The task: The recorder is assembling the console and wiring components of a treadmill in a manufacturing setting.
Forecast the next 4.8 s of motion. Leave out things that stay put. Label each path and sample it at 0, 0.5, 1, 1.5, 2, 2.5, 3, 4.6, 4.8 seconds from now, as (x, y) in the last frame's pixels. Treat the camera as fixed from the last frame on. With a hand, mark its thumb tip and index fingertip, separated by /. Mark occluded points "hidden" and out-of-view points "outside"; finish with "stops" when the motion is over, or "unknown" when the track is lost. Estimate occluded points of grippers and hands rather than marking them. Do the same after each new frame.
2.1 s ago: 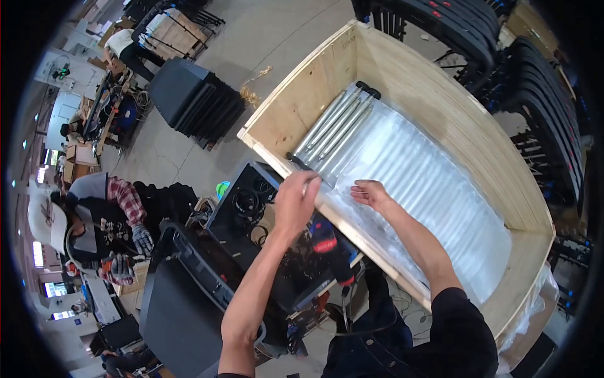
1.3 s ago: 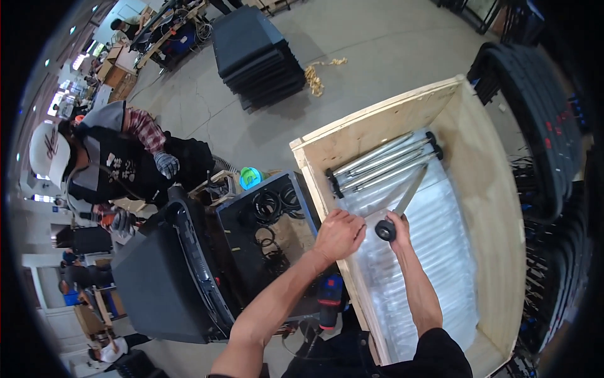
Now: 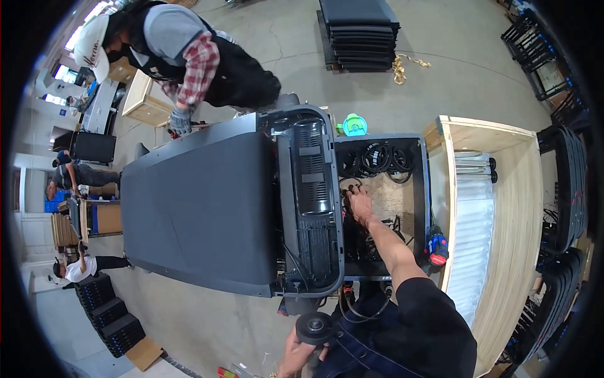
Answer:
steel roller with black pulley: (314, 331) (315, 369) outside outside (226, 109) (185, 116) (213, 131) hidden hidden
black rubber drive belt loop: (351, 187) (371, 267) (333, 340) (325, 285) hidden hidden hidden hidden hidden
left hand: (318, 339)/(320, 321) (353, 313)/(350, 289) (337, 344)/(333, 312) (329, 300)/(319, 266) (252, 139)/(245, 136) (211, 190)/(201, 182) (270, 295)/(267, 293) (292, 286)/(283, 287) (291, 284)/(282, 286)
right hand: (350, 200)/(348, 194) (390, 268)/(381, 263) (339, 354)/(344, 350) (319, 303)/(317, 265) (300, 74)/(320, 83) (213, 125)/(235, 118) (229, 109)/(253, 114) (359, 182)/(363, 187) (378, 237)/(378, 235)

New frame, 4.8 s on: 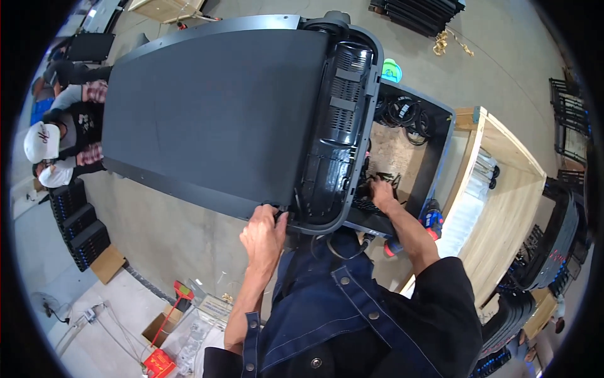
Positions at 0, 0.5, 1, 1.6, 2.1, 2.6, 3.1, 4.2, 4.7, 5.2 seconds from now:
blue cordless drill with long bit: (429, 222) (429, 222) (429, 222) (429, 222) (429, 222) (429, 222) (429, 222) (376, 273) (377, 261) (385, 257)
black bolt: hidden hidden hidden (372, 220) (304, 206) (294, 202) hidden hidden hidden hidden
left hand: (283, 215)/(273, 214) (281, 224)/(276, 214) (283, 220)/(279, 211) (271, 219)/(273, 211) (279, 202)/(290, 202) (275, 207)/(284, 201) (279, 205)/(283, 199) (277, 209)/(280, 202) (277, 208)/(281, 200) (277, 209)/(285, 200)
right hand: (372, 186)/(372, 184) (371, 194)/(375, 186) (367, 198)/(375, 193) (368, 220)/(369, 217) (307, 221)/(310, 217) (302, 216)/(301, 213) (304, 216)/(302, 211) (356, 278)/(369, 261) (356, 271)/(359, 262) (367, 265)/(370, 255)

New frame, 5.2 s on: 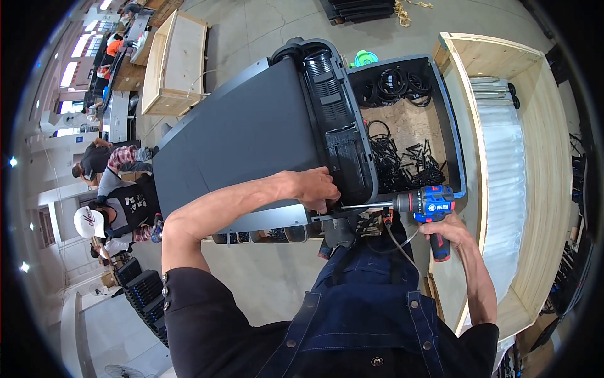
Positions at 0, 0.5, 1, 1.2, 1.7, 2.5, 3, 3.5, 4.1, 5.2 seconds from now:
blue cordless drill with long bit: (430, 207) (424, 197) (444, 190) (472, 176) (463, 164) (457, 166) stops
left hand: (321, 211)/(325, 202) (334, 188)/(335, 171) (280, 203)/(272, 188) (275, 204)/(267, 191) (282, 203)/(271, 191) (210, 209)/(204, 199) (211, 213)/(203, 203) stops
right hand: (422, 229)/(422, 219) (420, 223)/(420, 212) (438, 215)/(436, 193) (456, 192)/(463, 177) (451, 193)/(464, 182) (323, 205)/(322, 196) (275, 175)/(274, 169) (261, 177)/(259, 172) (290, 182)/(286, 175) (337, 194)/(329, 186)

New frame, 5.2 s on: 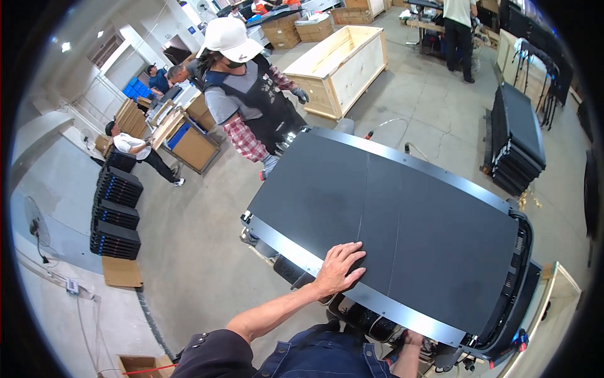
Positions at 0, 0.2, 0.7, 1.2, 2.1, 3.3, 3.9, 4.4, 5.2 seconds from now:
black treadmill deck: (385, 227) (386, 227) (391, 251) (447, 211) (413, 259) (414, 249) stops
blue cordless drill with short bit: (397, 353) (397, 353) (397, 353) (397, 353) (397, 353) (398, 345) outside (412, 376) (427, 364)
left hand: (363, 272)/(363, 253) (336, 291)/(351, 268) (291, 297)/(309, 295) (375, 163)/(369, 103) (411, 174)/(413, 160) (376, 336)/(378, 329) (374, 330)/(376, 326) (380, 330)/(383, 327) (391, 338)/(397, 340)
right hand: (422, 318)/(422, 308) (414, 313)/(410, 307) (420, 349)/(421, 336) (432, 276)/(430, 269) (397, 330)/(393, 326) (391, 348)/(417, 344) outside/(409, 377) outside/(406, 377) outside/(417, 371)

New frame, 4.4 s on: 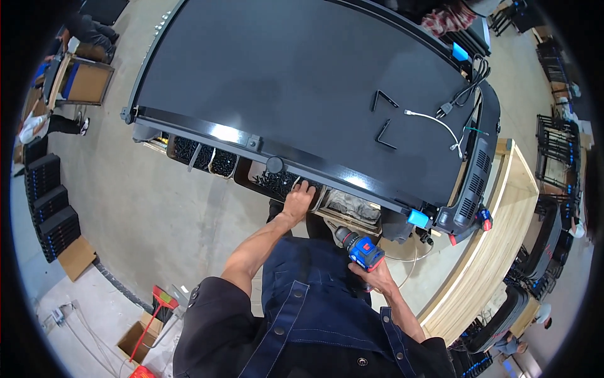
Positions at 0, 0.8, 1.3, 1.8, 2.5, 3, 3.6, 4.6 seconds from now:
blue cordless drill with short bit: (362, 251) (380, 241) (389, 240) (414, 233) (433, 247) (435, 250) (434, 252) (431, 216)
black L-shaped bracket: (381, 138) (381, 138) (381, 138) (381, 138) (387, 133) (394, 184) (404, 195) (396, 192)
small black screw: hidden (328, 213) (339, 216) (376, 187) (418, 190) (424, 190) (420, 199) hidden
left hand: (308, 196)/(310, 192) (315, 201)/(324, 204) (325, 195)/(335, 203) (374, 165)/(377, 164) (386, 156)/(381, 140) (386, 166)/(379, 158) (396, 186)/(394, 186) (396, 181)/(396, 178)
right hand: (350, 268)/(356, 256) (365, 262)/(365, 247) (376, 261)/(379, 247) (391, 251)/(398, 227) (412, 255)/(418, 237) (415, 259)/(423, 238) (414, 264)/(421, 246) (431, 241)/(436, 228)

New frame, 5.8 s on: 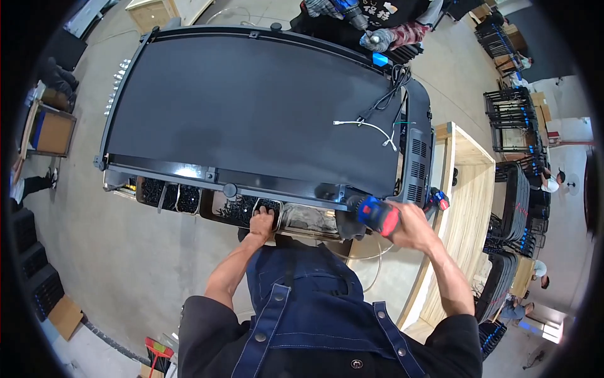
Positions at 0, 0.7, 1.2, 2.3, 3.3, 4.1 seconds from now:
blue cordless drill with short bit: (377, 215) (357, 243) (360, 246) (378, 214) (378, 231) (320, 224)
small black screw: hidden (295, 224) (305, 232) hidden hidden hidden
left hand: (267, 220)/(268, 214) (285, 219)/(289, 215) (296, 230)/(302, 225) (347, 209)/(356, 219) (287, 210)/(277, 189) (260, 197)/(242, 186)
right hand: (386, 229)/(386, 212) (351, 265)/(350, 247) (355, 270)/(350, 253) (384, 232)/(385, 219) (380, 246)/(374, 222) (306, 234)/(321, 225)

